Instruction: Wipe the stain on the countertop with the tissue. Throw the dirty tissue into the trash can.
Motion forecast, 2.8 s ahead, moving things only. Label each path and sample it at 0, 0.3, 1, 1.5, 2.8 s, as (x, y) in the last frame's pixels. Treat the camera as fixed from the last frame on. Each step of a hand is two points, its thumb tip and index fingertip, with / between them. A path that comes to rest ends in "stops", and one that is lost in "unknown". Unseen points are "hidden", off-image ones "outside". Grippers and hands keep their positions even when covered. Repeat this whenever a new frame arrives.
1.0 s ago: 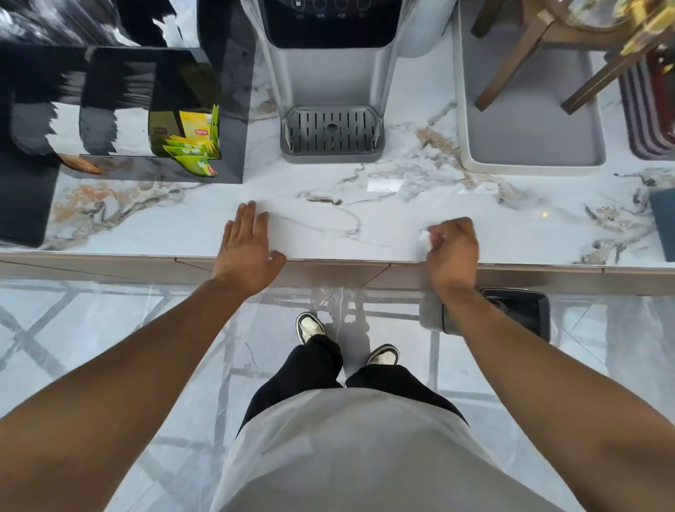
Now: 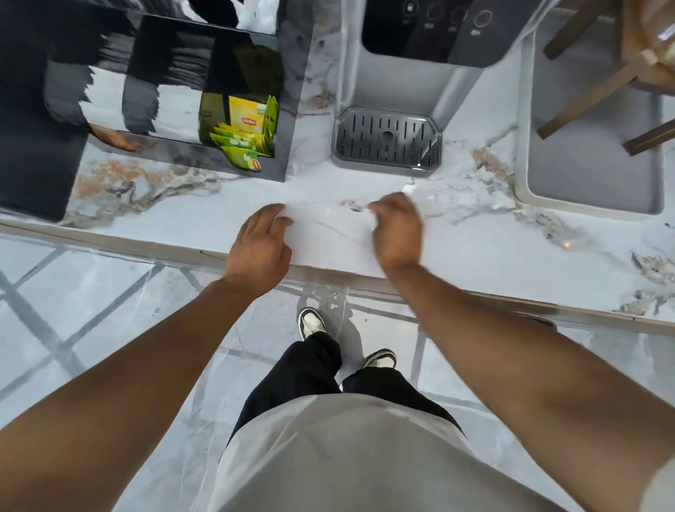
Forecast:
crumpled white tissue: (371, 216) (305, 269) (357, 272) (291, 261) (583, 398)
left hand: (277, 247)/(282, 225) (257, 253)/(265, 229) (251, 248)/(263, 227) (253, 249)/(266, 221) (574, 392)/(572, 384)
right hand: (390, 226)/(373, 210) (331, 264)/(313, 256) (374, 280)/(363, 267) (303, 267)/(289, 253) (590, 401)/(595, 398)

